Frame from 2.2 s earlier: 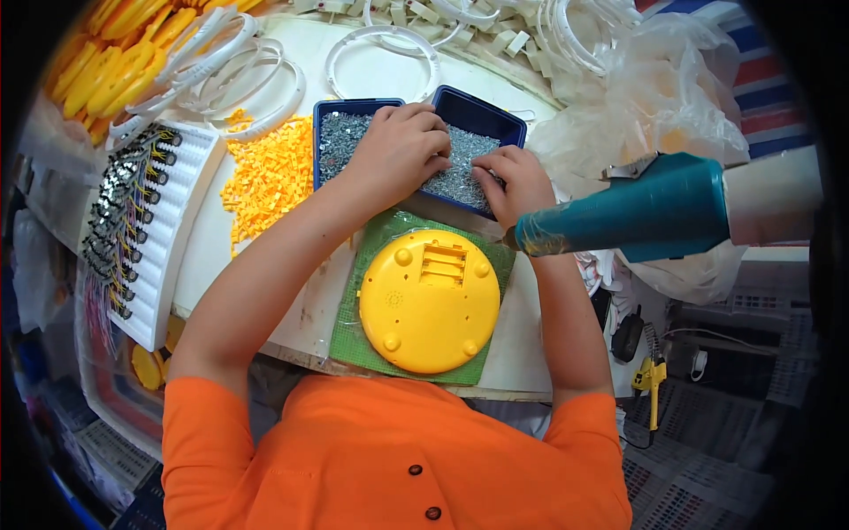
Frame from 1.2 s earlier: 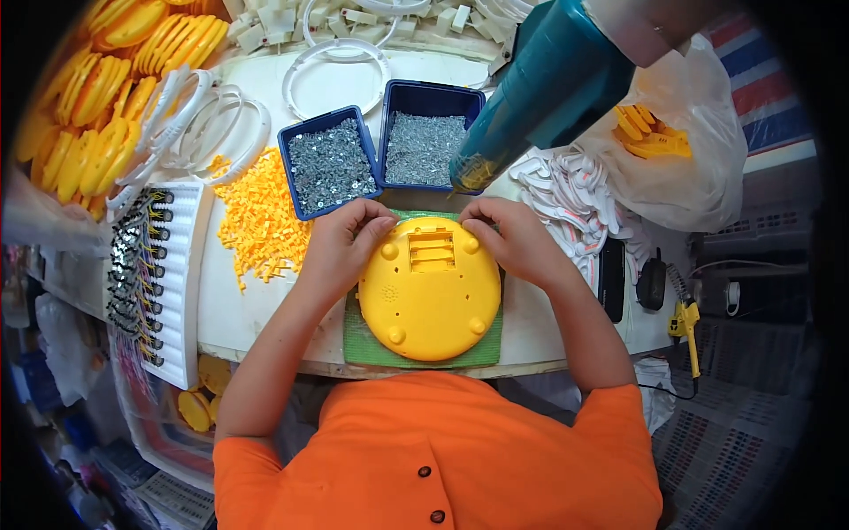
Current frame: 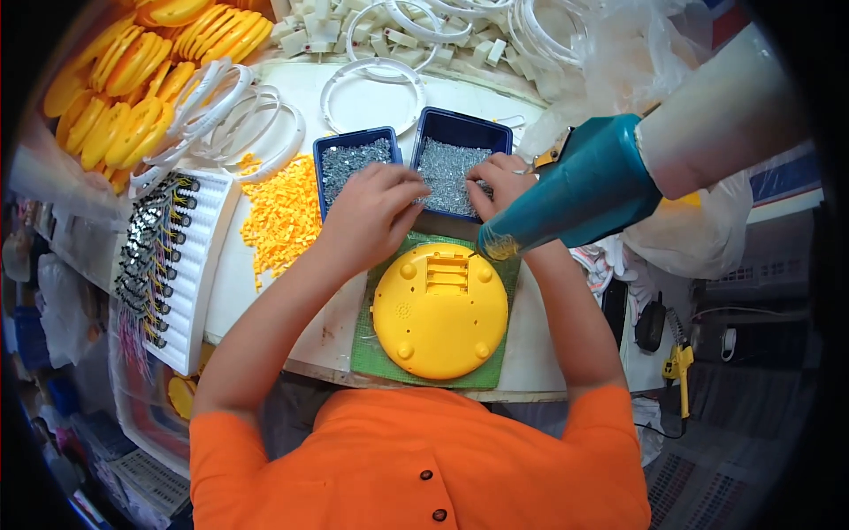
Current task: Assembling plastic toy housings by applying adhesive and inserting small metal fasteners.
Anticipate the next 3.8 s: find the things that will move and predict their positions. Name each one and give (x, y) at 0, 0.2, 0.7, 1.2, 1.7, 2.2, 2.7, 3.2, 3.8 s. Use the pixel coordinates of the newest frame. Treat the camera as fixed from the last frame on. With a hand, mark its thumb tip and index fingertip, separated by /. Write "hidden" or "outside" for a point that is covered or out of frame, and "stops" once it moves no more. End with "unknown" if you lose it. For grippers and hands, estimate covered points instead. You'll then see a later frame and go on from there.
left hand: (413, 212)/(426, 198) (431, 180)/(430, 170) (441, 180)/(440, 172) (369, 272)/(371, 267) (374, 312)/(379, 294) (448, 181)/(448, 168) (445, 170)/(442, 162) (391, 327)/(391, 321) (398, 369)/(395, 363)
right hand: (471, 188)/(474, 183) (493, 212)/(496, 204) (510, 318)/(509, 312) (521, 284)/(523, 275) (472, 178)/(474, 172) (520, 245)/(518, 235) (501, 356)/(503, 349) (487, 372)/(489, 366) (479, 368)/(491, 361)

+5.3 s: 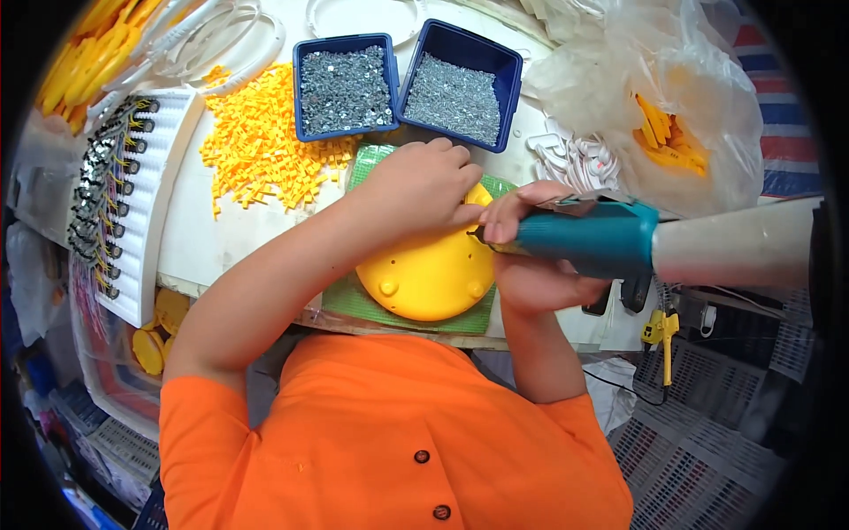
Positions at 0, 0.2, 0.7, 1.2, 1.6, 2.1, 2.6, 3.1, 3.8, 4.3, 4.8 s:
teal electric screwdriver: (577, 237) (571, 248) (568, 282) (465, 310) (560, 210) (413, 194) (533, 132) (497, 122) (576, 165) (641, 231) (593, 266)
left hand: (471, 214)/(467, 177) (472, 214)/(466, 180) (484, 216)/(466, 187) (489, 218)/(472, 194) (395, 223)/(393, 176) (404, 237)/(371, 183) (420, 216)/(401, 157) (433, 199)/(418, 154) (481, 220)/(464, 186) (481, 222)/(473, 188) (496, 280)/(495, 243)
right hand: (629, 267)/(533, 185) (612, 274)/(518, 201) (645, 317)/(498, 212) (522, 336)/(399, 265) (663, 264)/(501, 123) (504, 215)/(357, 172) (630, 171)/(467, 63) (574, 137)/(428, 97) (627, 193)/(538, 125) (667, 270)/(601, 172) (620, 295)/(560, 228)

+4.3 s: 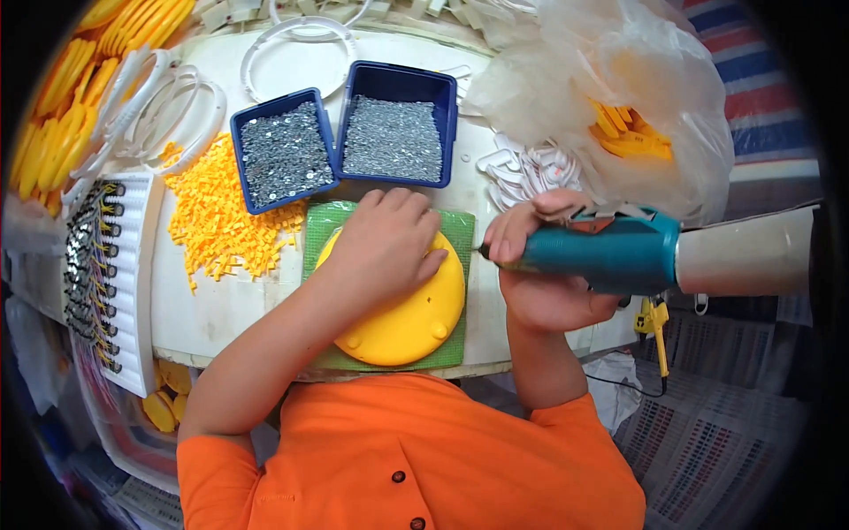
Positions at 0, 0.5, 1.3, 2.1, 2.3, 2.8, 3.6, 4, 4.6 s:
assembled round yellow toy housing: (394, 302) (394, 302) (394, 302) (394, 302) (394, 302) (394, 302) (394, 302) (408, 280) (383, 264)
teal electric screwdriver: (590, 253) (557, 300) (520, 411) (390, 458) (354, 471) (497, 453) (527, 408) (620, 176) (466, 50)
left hand: (439, 257)/(425, 225) (464, 311)/(458, 274) (424, 335)/(432, 296) (361, 344)/(380, 308) (359, 335)/(380, 309) (402, 363)/(410, 322) (416, 347)/(432, 306) (370, 346)/(377, 275) (362, 308)/(366, 245)
right hand: (627, 286)/(540, 197) (583, 314)/(511, 257) (553, 414)/(465, 331) (444, 418)/(373, 349) (439, 458)/(355, 374) (578, 440)/(508, 319) (563, 394)/(489, 297) (606, 227)/(562, 137) (421, 292)/(429, 240)

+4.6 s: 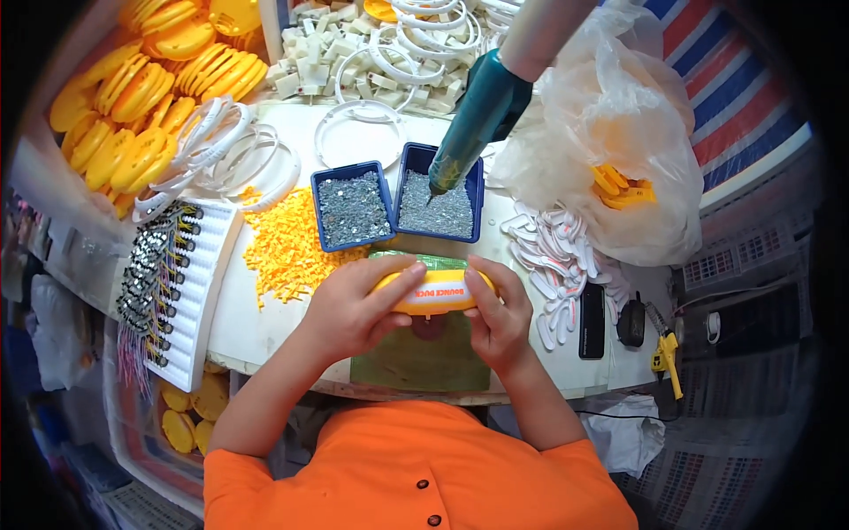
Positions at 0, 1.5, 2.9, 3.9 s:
assembled round yellow toy housing: (432, 290) (210, 423) hidden hidden
left hand: (414, 321)/(423, 270) (210, 425)/(207, 435) (150, 184)/(148, 175) (268, 316)/(271, 287)
right hand: (460, 311)/(467, 272) (326, 365)/(316, 358) (392, 325)/(388, 325) (388, 314)/(382, 290)

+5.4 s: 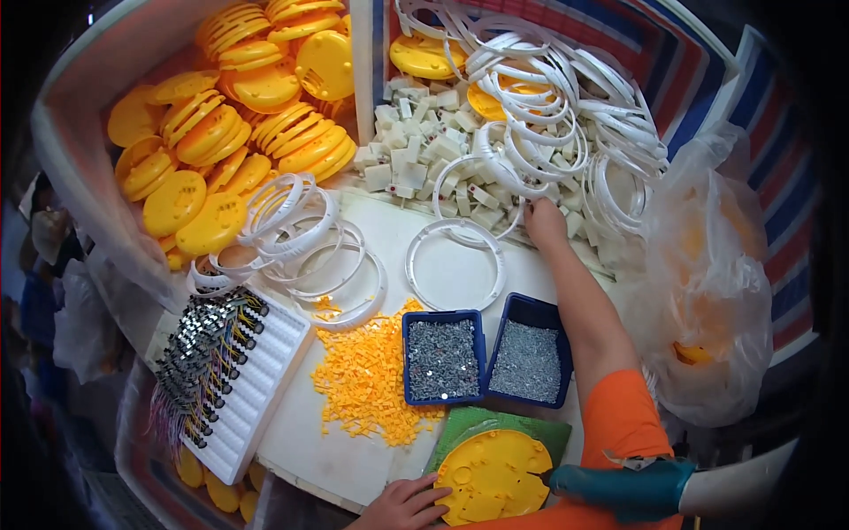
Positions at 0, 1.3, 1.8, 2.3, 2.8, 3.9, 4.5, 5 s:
left hand: (440, 519)/(438, 505) (444, 522)/(442, 498) (479, 497)/(500, 456) (472, 490)/(494, 455) (468, 484)/(493, 448) (493, 471)/(508, 441) (522, 355)/(517, 351) (482, 447)/(477, 441)
right hand: (522, 212)/(528, 203) (594, 428)/(599, 421) (504, 486)/(508, 483) (497, 483)/(504, 482) (497, 480)/(505, 477) (535, 361)/(542, 353) (579, 386)/(579, 382) (518, 464)/(523, 460)

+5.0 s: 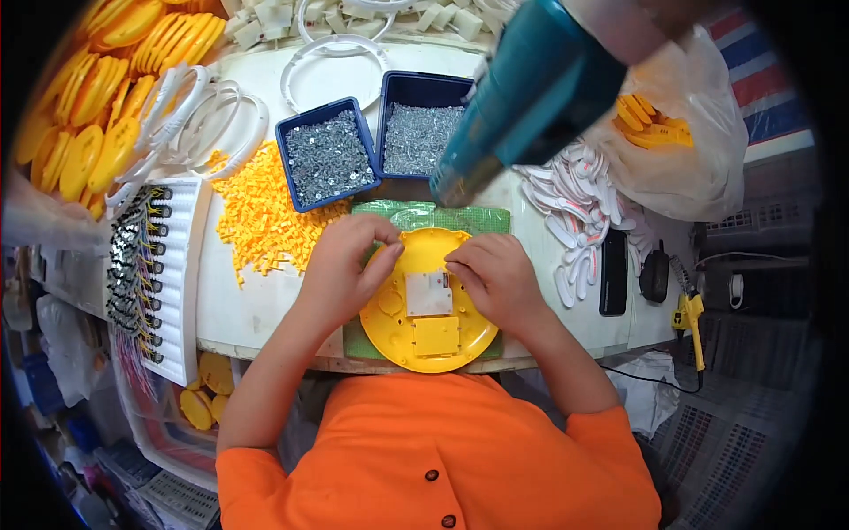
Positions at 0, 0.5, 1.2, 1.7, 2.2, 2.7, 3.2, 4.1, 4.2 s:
teal electric screwdriver: (531, 95) (531, 95) (531, 95) (531, 95) (531, 95) (531, 95) (635, 191) (556, 312) (554, 319)
left hand: (397, 250)/(388, 243) (400, 280)/(395, 273) (401, 148)/(399, 137) (380, 228)/(375, 219) (397, 305)/(394, 297) (409, 325)/(409, 310) (451, 322)/(448, 253) (450, 311)/(443, 245) (449, 309)/(444, 245)
right hand: (454, 268)/(457, 262) (466, 235)/(466, 228) (461, 164)/(463, 156) (488, 195)/(481, 182) (455, 317)/(454, 310) (580, 222)/(536, 187) (606, 249)/(506, 161) (569, 336)/(465, 285) (561, 337)/(462, 292)

